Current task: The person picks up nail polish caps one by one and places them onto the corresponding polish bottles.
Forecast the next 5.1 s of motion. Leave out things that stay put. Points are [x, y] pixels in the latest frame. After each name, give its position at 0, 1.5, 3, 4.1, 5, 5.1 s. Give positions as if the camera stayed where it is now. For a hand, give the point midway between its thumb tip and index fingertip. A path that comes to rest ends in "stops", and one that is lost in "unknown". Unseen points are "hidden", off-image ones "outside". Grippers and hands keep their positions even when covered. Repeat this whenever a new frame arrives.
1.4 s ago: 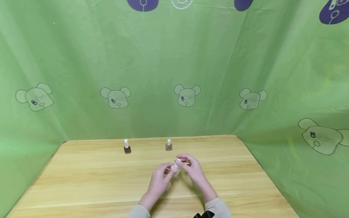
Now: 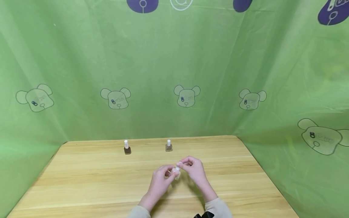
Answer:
pale pink nail polish bottle: [176, 171] [174, 168] [173, 170] [177, 165] [195, 153] [196, 151]
white nail polish cap: [179, 164] [177, 163] [178, 164] [181, 160] [198, 149] [199, 147]
left hand: [185, 170] [183, 167] [184, 170] [188, 163] [205, 152] [206, 151]
right hand: [187, 162] [184, 160] [186, 164] [207, 150] [238, 152] [241, 153]

